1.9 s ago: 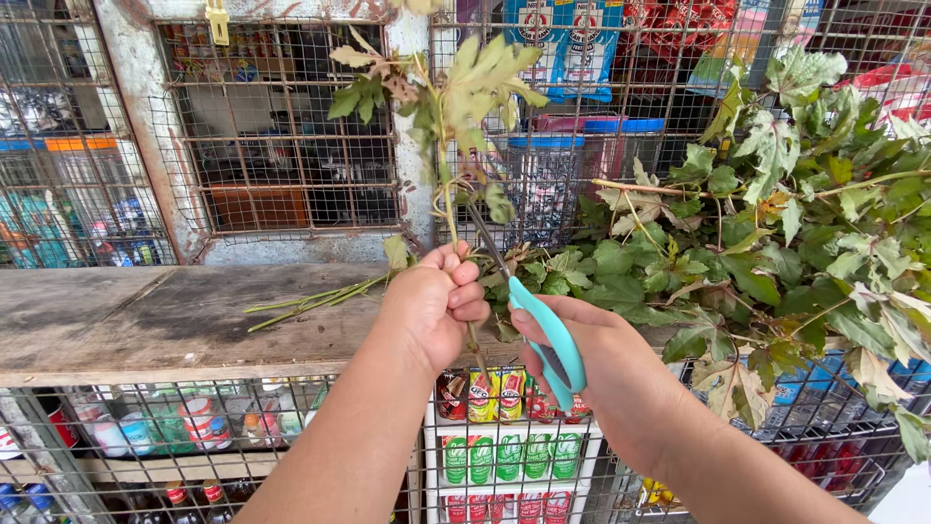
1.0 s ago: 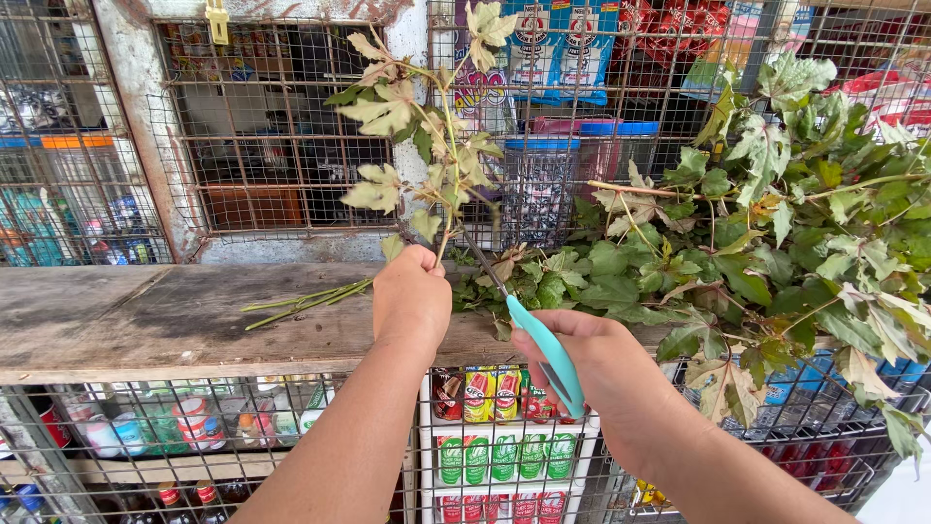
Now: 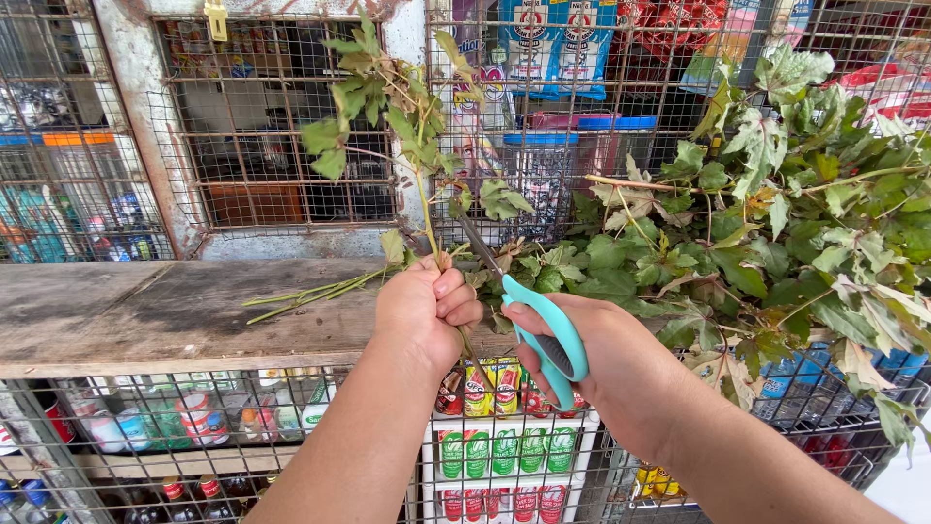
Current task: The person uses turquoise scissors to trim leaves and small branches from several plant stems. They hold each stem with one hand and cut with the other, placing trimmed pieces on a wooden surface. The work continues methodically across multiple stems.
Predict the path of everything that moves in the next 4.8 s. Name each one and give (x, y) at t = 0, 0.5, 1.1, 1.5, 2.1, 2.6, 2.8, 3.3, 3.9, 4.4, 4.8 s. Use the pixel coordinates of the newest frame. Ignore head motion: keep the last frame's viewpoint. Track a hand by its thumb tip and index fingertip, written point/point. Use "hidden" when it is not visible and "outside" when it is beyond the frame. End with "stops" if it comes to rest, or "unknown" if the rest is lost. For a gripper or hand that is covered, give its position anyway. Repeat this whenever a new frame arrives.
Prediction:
turquoise scissors: (522, 298) (525, 292) (507, 326) (518, 307) (511, 291) (518, 323) (524, 302) (530, 296) (531, 292) (511, 287) (515, 292)
leafy plant stem: (432, 237) (433, 237) (418, 236) (429, 234) (432, 231) (426, 243) (436, 244) (435, 255) (430, 253) (418, 253) (417, 259)
left hand: (445, 268)/(437, 264) (444, 266)/(441, 265) (416, 246)/(429, 261) (428, 247)/(438, 262) (430, 246)/(440, 260) (431, 267)/(436, 279) (441, 271)/(444, 283) (440, 281)/(441, 296) (433, 284)/(431, 298) (411, 285)/(404, 295) (405, 290)/(399, 299)
right hand: (518, 299)/(527, 344) (523, 295)/(529, 337) (498, 330)/(493, 351) (512, 314)/(507, 337) (513, 297)/(497, 320) (519, 322)/(521, 363) (523, 306)/(531, 353) (526, 294)/(531, 334) (528, 294)/(527, 325) (508, 288)/(520, 328) (512, 292)/(520, 326)

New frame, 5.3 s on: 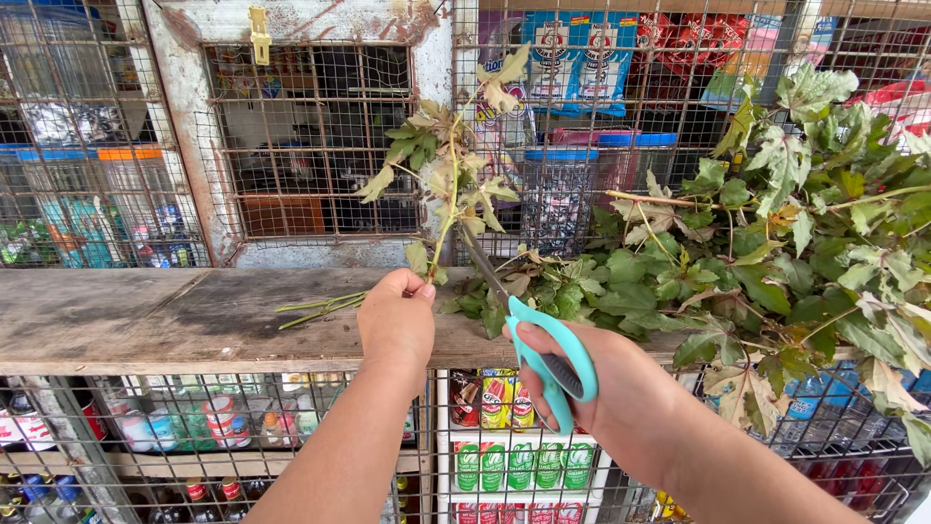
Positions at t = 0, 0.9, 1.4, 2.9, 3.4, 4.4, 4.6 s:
turquoise scissors: (524, 316) (536, 296) (516, 281) (524, 288) (529, 283) (524, 295) (528, 307)
leafy plant stem: (435, 262) (435, 255) (457, 268) (448, 283) (447, 282) (467, 289) (472, 293)
left hand: (431, 288)/(431, 302) (435, 281)/(446, 293) (461, 298)/(470, 297) (449, 313)/(455, 308) (449, 312)/(454, 309) (468, 314)/(475, 313) (474, 317)/(479, 314)
right hand: (524, 317)/(526, 357) (535, 301)/(539, 335) (512, 286)/(512, 318) (519, 292)/(517, 314) (523, 285)/(520, 306) (521, 298)/(524, 330) (525, 311)/(529, 341)

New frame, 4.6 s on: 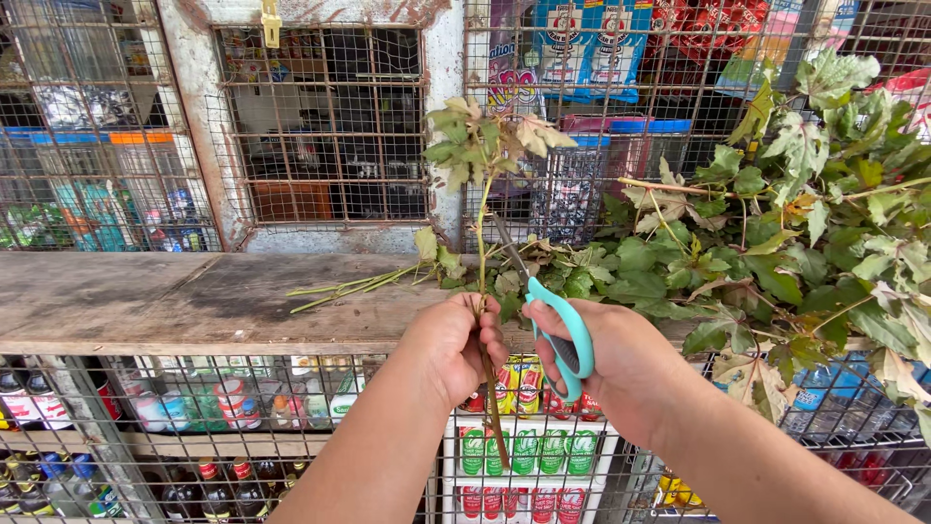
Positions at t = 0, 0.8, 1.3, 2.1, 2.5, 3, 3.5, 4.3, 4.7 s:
turquoise scissors: (540, 297) (570, 321) (559, 332) (568, 298) (574, 296) (563, 309) (553, 299) (548, 295) (545, 297)
leafy plant stem: (482, 282) (504, 268) (486, 274) (462, 268) (471, 273) (465, 273) (472, 267) (474, 273) (466, 272)
left hand: (483, 307)/(489, 304) (508, 292)/(516, 295) (488, 239)/(491, 248) (470, 283)/(461, 293) (478, 291)/(469, 300) (473, 287)/(464, 296) (479, 283)/(468, 292) (481, 286)/(468, 296) (470, 286)/(462, 295)
right hand: (537, 301)/(540, 331) (572, 320)/(558, 350) (558, 333)/(538, 336) (574, 295)/(552, 334) (575, 294)/(568, 331) (566, 305)/(553, 345) (557, 302)/(553, 338) (548, 295)/(546, 330) (541, 301)/(541, 336)

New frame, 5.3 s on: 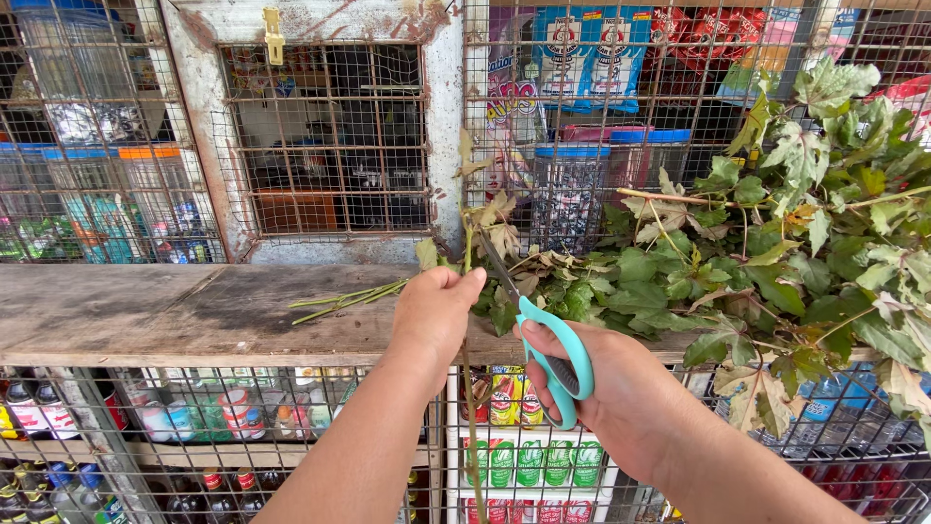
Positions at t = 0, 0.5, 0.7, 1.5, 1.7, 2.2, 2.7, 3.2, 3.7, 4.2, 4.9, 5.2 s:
turquoise scissors: (531, 314) (540, 311) (543, 308) (547, 287) (557, 267) (566, 268) (555, 293) (547, 306) (550, 298) (551, 308) (559, 270) (551, 269)
leafy plant stem: (467, 268) (473, 273) (480, 276) (452, 273) (465, 273) (460, 289) (460, 291) (458, 289) (456, 293) (460, 297) (469, 281) (462, 298)
left hand: (479, 274)/(472, 302) (488, 285)/(470, 309) (494, 288)/(482, 308) (463, 270)/(465, 288) (476, 284)/(473, 302) (462, 311)/(436, 316) (461, 314)/(440, 312) (455, 315)/(439, 315) (444, 318)/(439, 316) (453, 322)/(441, 321) (482, 286)/(469, 310) (478, 308)/(464, 325)
right hand: (527, 315)/(529, 353) (545, 317)/(545, 360) (546, 307)/(552, 358) (549, 292)/(541, 322) (562, 269)/(555, 300) (561, 276)/(565, 310) (548, 294)/(548, 326) (550, 306)/(555, 352) (545, 297)/(551, 339) (549, 307)/(545, 340) (564, 270)/(559, 304) (553, 270)/(552, 305)

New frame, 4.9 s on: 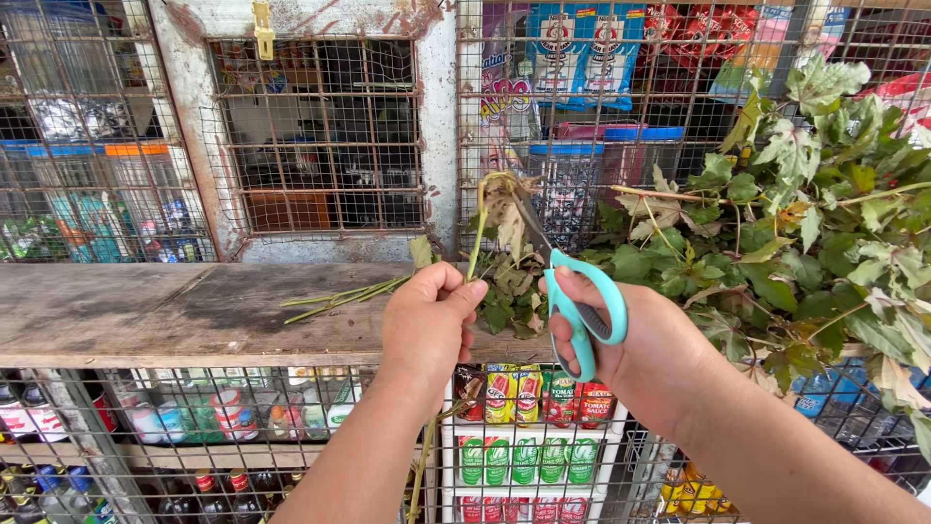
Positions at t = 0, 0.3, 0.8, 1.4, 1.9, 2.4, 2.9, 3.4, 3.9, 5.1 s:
turquoise scissors: (560, 268) (552, 268) (543, 268) (554, 272) (547, 268) (556, 280) (553, 285) (552, 292) (552, 291) (545, 311)
leafy plant stem: (468, 279) (462, 296) (445, 293) (444, 249) (434, 259) (428, 327) (454, 326) (454, 331) (461, 331) (462, 328)
left hand: (481, 285)/(469, 309) (478, 307)/(464, 324) (467, 231)/(470, 255) (449, 249)/(443, 250) (439, 264)/(434, 264) (432, 268)/(435, 272) (460, 264)/(475, 272) (457, 267)/(469, 277) (472, 265)/(482, 276) (473, 259)/(473, 266)
right hand: (565, 268)/(559, 302) (553, 269)/(552, 303) (543, 276)/(538, 299) (557, 277)/(552, 308) (554, 271)/(539, 297) (553, 280)/(553, 315) (551, 282)/(555, 323) (544, 291)/(548, 326) (549, 289)/(557, 334) (528, 314)/(538, 327)

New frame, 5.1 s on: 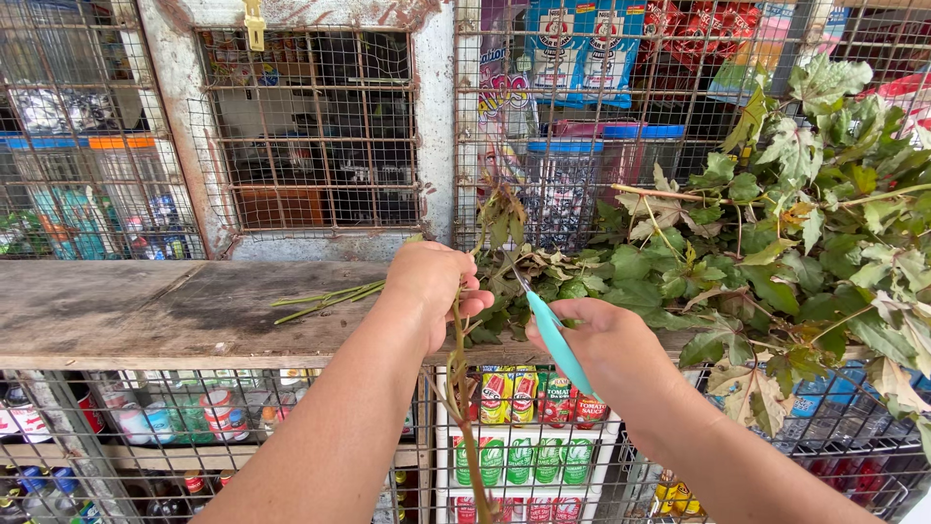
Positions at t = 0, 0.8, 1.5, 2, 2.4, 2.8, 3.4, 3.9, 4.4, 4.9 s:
turquoise scissors: (544, 316) (541, 312) (544, 287) (547, 292) (550, 284) (550, 303) (544, 305) (543, 310) (548, 304) (545, 295)
leafy plant stem: (458, 332) (477, 331) (461, 337) (443, 338) (423, 354) (448, 269) (451, 258) (456, 245) (359, 313) (343, 306)
left hand: (470, 261)/(470, 267) (483, 257)/(490, 269) (472, 274)/(470, 279) (459, 265)/(456, 273) (464, 268)/(459, 273) (449, 272)/(442, 282) (445, 262)/(441, 271) (452, 250)/(450, 253) (459, 256)/(454, 258) (469, 250)/(465, 249)
right hand: (527, 319)/(536, 332) (527, 312)/(525, 335) (536, 289)/(540, 326) (538, 293)/(538, 329) (546, 287)/(549, 322) (545, 307)/(547, 340) (539, 310)/(541, 342) (540, 305)/(544, 345) (538, 300)/(538, 335) (538, 289)/(536, 328)

